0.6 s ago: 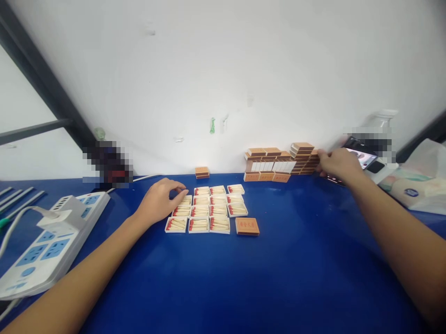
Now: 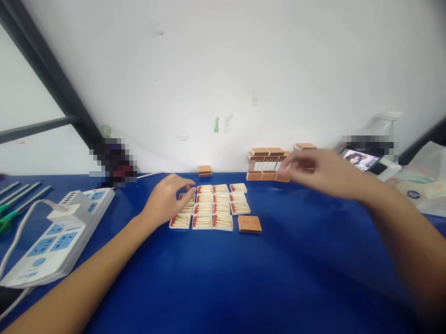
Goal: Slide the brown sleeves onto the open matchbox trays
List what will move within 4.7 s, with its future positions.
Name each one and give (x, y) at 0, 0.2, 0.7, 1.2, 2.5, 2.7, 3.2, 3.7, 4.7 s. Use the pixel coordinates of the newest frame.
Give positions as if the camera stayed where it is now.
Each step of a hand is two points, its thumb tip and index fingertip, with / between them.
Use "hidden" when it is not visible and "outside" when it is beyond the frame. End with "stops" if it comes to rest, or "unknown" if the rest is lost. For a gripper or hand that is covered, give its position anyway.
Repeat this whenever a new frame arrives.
brown matchbox sleeve: (249, 224) (250, 226) (227, 212) (217, 202) (224, 207) (219, 199) (224, 211) (248, 191) (270, 183)
white tray of matches: hidden hidden hidden hidden hidden hidden (209, 215) (226, 200) (243, 222)
left hand: (194, 189)/(195, 185) (208, 203)/(209, 197) (221, 221)/(222, 205) (219, 213)/(216, 196) (222, 220)/(221, 201) (216, 212)/(214, 194) (225, 223)/(222, 201) (225, 213)/(219, 197) (243, 232)/(237, 215)
right hand: (279, 171)/(281, 172) (256, 237)/(261, 224) (234, 226)/(231, 204) (236, 195)/(238, 200) (228, 207)/(233, 202) (248, 190)/(253, 188) (229, 207)/(236, 218) (254, 182)/(262, 193) (264, 187)/(263, 177)

